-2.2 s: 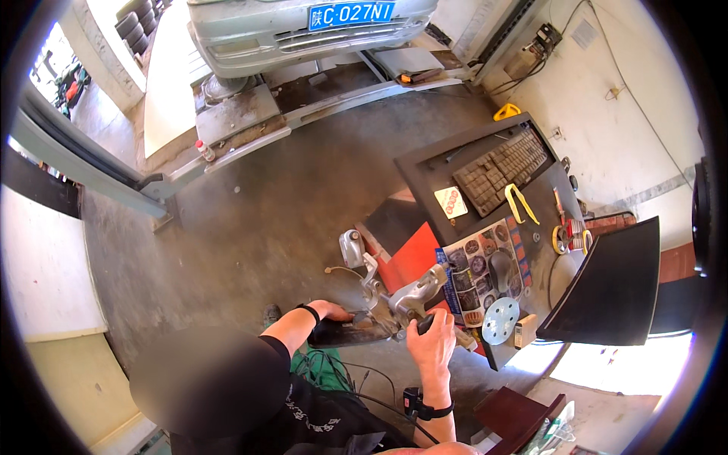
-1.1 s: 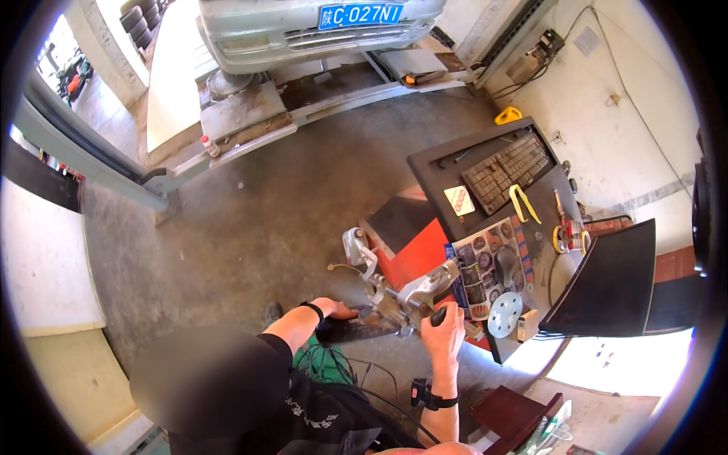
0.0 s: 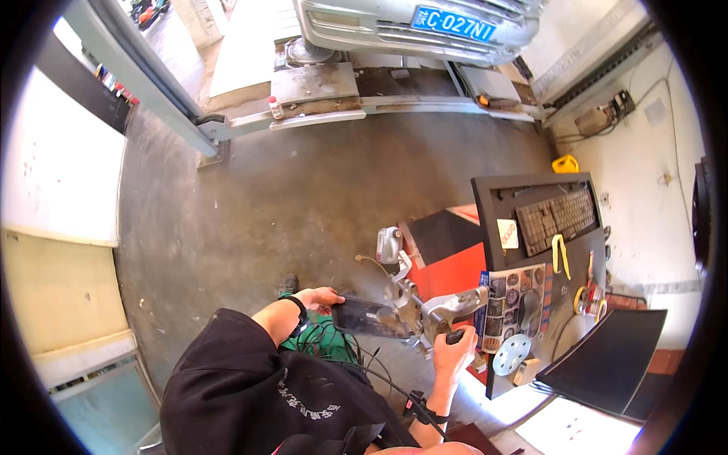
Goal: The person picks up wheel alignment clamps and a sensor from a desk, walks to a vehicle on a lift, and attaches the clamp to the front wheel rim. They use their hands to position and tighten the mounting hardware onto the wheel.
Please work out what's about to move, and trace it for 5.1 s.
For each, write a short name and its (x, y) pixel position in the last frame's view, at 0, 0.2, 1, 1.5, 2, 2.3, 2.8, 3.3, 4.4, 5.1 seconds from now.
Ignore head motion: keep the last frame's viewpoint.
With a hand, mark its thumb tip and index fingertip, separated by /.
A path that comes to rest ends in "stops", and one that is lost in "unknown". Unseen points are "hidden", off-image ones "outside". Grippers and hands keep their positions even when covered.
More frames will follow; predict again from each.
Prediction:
silver wheel alignment clamp with black target plate: (409, 313) (413, 313) (336, 322) (305, 313) (241, 321) (200, 316) (140, 292) (100, 241) (112, 112) (156, 49)
left hand: (344, 299)/(339, 306) (348, 301)/(341, 305) (275, 298)/(268, 302) (277, 304)/(277, 303) (224, 329)/(225, 331) (200, 339)/(206, 344) (159, 329)/(168, 335) (116, 287)/(119, 293) (103, 145)/(104, 156) (147, 67)/(144, 76)
right hand: (448, 336)/(459, 331) (452, 337)/(463, 332) (363, 357)/(382, 355) (287, 360)/(300, 356) (228, 353)/(234, 340) (176, 342)/(173, 323) (108, 292)/(103, 279) (81, 226)/(79, 217) (100, 90)/(103, 84) (145, 29)/(150, 24)

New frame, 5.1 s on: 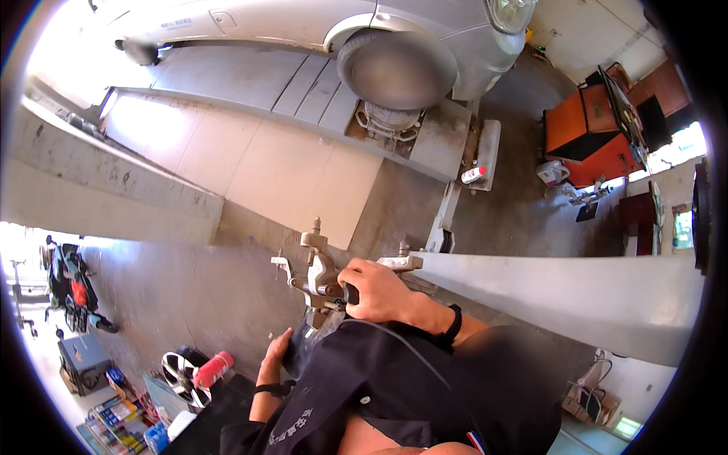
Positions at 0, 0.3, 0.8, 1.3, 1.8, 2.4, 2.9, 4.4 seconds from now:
silver wheel alignment clamp with black target plate: (323, 295) (332, 220) (374, 133) (381, 96) (386, 97) (390, 95) (387, 99) (386, 110)
left hand: (289, 328)/(292, 337) (289, 262)/(290, 277) (341, 186)/(342, 204) (361, 145)/(367, 157) (368, 138)/(372, 148) (366, 136)/(365, 148) (356, 137)/(359, 146) (368, 134)/(370, 144)
right hand: (352, 301)/(344, 282) (352, 211)/(351, 191) (390, 94)/(384, 82) (394, 67)/(390, 58) (396, 73)/(393, 64) (395, 75)/(391, 65) (389, 68)/(388, 67) (388, 64)/(387, 57)

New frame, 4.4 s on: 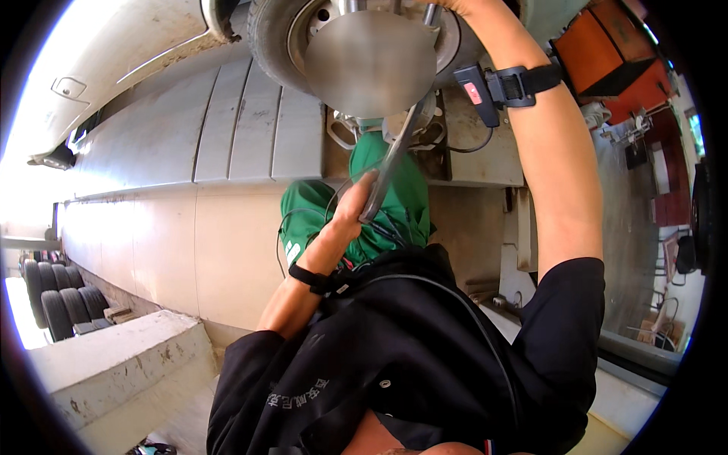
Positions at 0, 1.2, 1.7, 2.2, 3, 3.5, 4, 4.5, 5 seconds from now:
silver wheel alignment clamp with black target plate: (404, 114) (402, 75) (394, 68) (393, 74) (390, 71) (388, 68) stops

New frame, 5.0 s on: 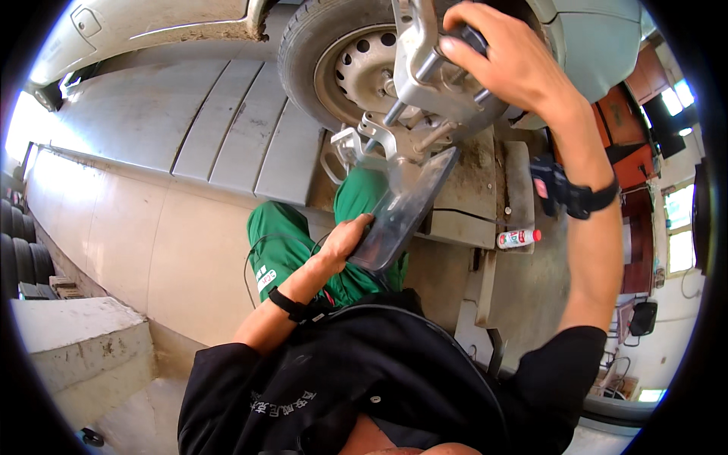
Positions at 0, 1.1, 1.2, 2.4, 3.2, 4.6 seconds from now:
right hand: (454, 27)/(465, 25) (467, 40)/(469, 30) (468, 39)/(470, 31) (457, 29)/(466, 32) (463, 46)/(462, 37) (457, 25)/(468, 29)

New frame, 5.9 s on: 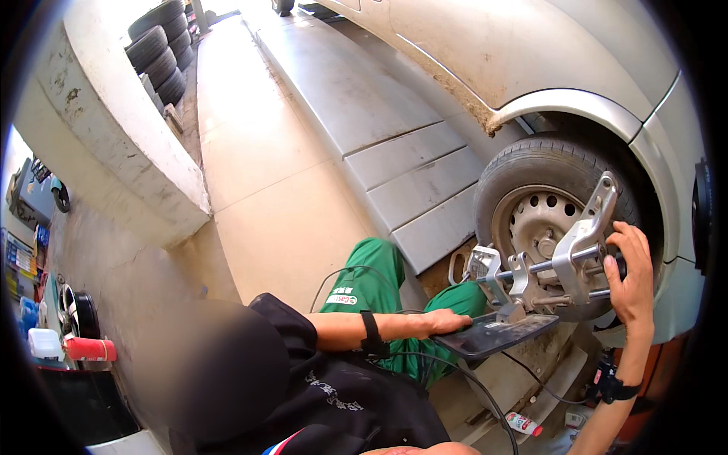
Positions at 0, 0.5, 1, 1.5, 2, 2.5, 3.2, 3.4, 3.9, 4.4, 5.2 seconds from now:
silver wheel alignment clamp with black target plate: (540, 284) (539, 282) (539, 279) (533, 278) (537, 286) (548, 280) (546, 280) (549, 283) (547, 283) (558, 291) (554, 285)
left hand: (471, 320)/(459, 332) (470, 320)/(457, 333) (471, 319)/(458, 332) (473, 318)/(459, 331) (473, 324)/(459, 329) (462, 316)/(452, 331) (461, 313)/(452, 328) (464, 313)/(452, 328) (461, 317)/(448, 323) (527, 283)/(529, 254) (620, 269)/(627, 252)
right hand: (615, 246)/(619, 240) (615, 238)/(619, 237) (613, 235)/(617, 237) (619, 234)/(621, 237) (618, 230)/(620, 236) (608, 226)/(611, 228) (611, 231)/(617, 238) (614, 246)/(619, 234) (616, 238)/(619, 238) (614, 227)/(612, 233) (644, 253)/(640, 261)

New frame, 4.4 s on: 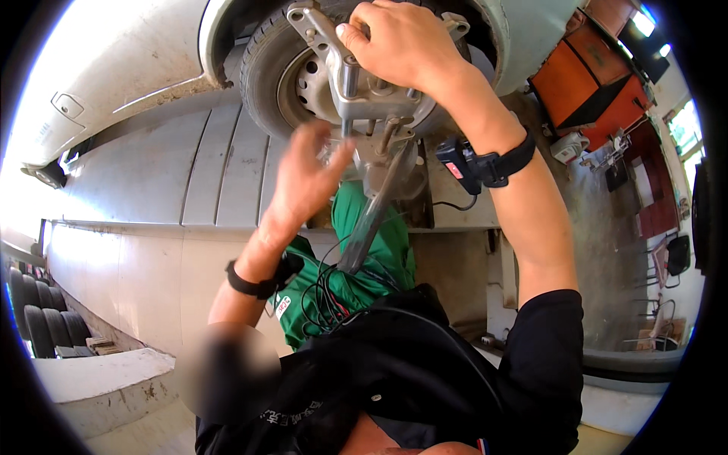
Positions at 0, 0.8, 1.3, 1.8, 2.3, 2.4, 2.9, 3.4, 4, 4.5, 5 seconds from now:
silver wheel alignment clamp with black target plate: (375, 127) (375, 124) (374, 127) (361, 125) (360, 126) (360, 129) (374, 121) (374, 120) (375, 120) (376, 124) (376, 117)
left hand: (352, 149)/(330, 128) (414, 39)/(406, 20) (419, 43)/(383, 25) (395, 56)/(387, 30) (392, 73)/outside (385, 84)/(329, 17) (391, 138)/(324, 81) (398, 138)/(327, 89) (395, 134)/(328, 93) (400, 138)/(334, 97) (397, 132)/(335, 94)
right hand: (352, 23)/(367, 27) (433, 1)/(440, 11) (435, 5)/(440, 10) (421, 2)/(427, 6) (373, 20)/outside (358, 36)/(352, 24) (362, 20)/(378, 19) (361, 20)/(376, 21) (364, 21)/(378, 22) (375, 24)/(383, 22) (362, 25)/(367, 24)

